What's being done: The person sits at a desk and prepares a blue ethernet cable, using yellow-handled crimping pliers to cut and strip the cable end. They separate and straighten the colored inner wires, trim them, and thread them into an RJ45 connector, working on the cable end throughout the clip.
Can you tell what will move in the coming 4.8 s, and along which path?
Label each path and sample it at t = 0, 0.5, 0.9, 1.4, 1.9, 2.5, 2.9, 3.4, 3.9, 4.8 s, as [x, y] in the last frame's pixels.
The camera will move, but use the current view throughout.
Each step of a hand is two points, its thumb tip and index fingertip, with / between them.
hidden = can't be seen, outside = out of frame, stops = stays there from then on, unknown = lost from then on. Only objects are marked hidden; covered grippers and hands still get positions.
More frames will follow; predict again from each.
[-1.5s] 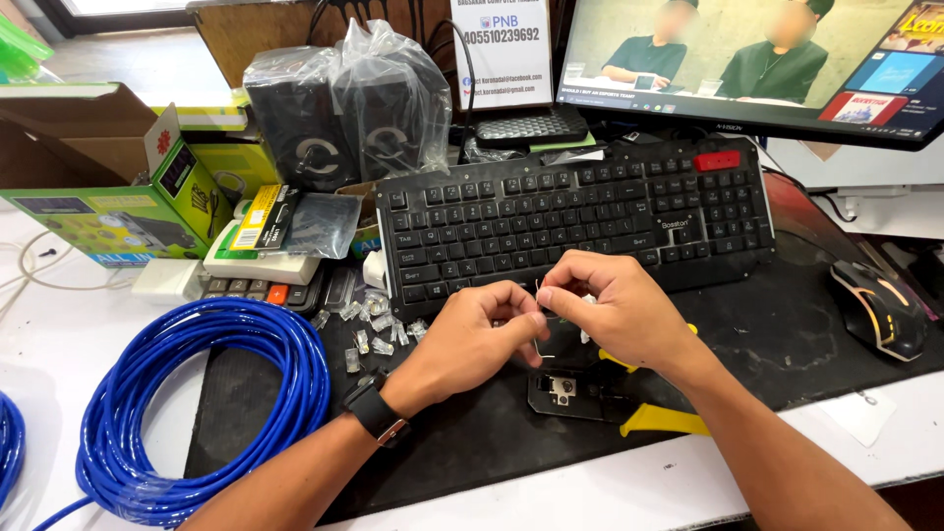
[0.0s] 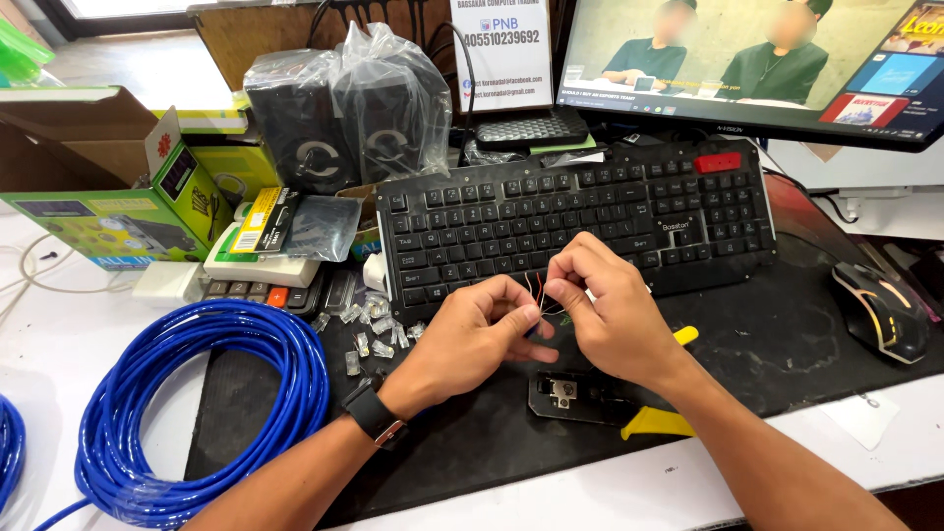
blue ethernet cable with stripped end: [537, 316] [534, 308] [531, 313] [522, 312] [516, 299] [534, 308] [535, 306] [532, 303] [515, 289] [532, 290]
left hand: [533, 310]/[538, 317] [536, 314]/[539, 321] [531, 306]/[537, 313] [521, 299]/[530, 310] [516, 290]/[527, 302] [529, 313]/[539, 319] [534, 314]/[534, 320] [530, 304]/[538, 311] [514, 290]/[526, 302] [529, 298]/[534, 302]
right hand: [555, 284]/[561, 286] [546, 287]/[552, 288] [548, 284]/[555, 286] [541, 308]/[540, 289] [526, 347]/[514, 340] [544, 284]/[549, 295] [548, 280]/[546, 289] [546, 280]/[544, 290] [518, 343]/[509, 335] [546, 282]/[545, 290]

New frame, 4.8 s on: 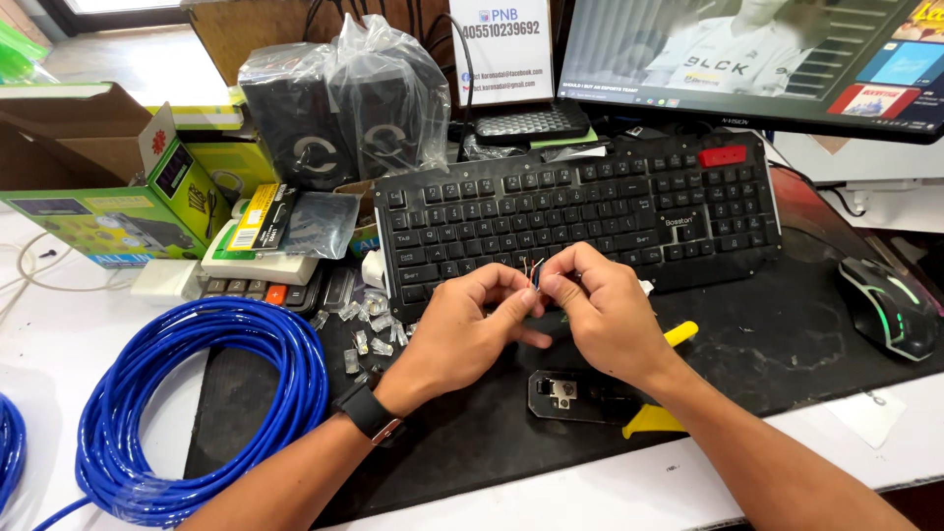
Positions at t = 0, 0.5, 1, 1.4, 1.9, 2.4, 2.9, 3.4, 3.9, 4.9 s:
blue ethernet cable with stripped end: [533, 286] [526, 287] [517, 279] [521, 276] [521, 281] [530, 287] [512, 286] [509, 309] [514, 319] [519, 285]
left hand: [530, 294]/[535, 298] [518, 287]/[528, 295] [509, 278]/[517, 285] [516, 281]/[524, 283] [515, 278]/[525, 280] [526, 292]/[530, 295] [514, 279]/[520, 291] [512, 282]/[519, 291] [522, 289]/[527, 302] [510, 287]/[514, 296]
right hand: [548, 278]/[546, 286] [545, 278]/[539, 278] [543, 288]/[546, 288] [531, 290]/[567, 297] [523, 308]/[516, 299] [548, 282]/[552, 283] [541, 288]/[546, 263] [547, 309]/[544, 289] [553, 295]/[554, 290] [526, 308]/[528, 285]

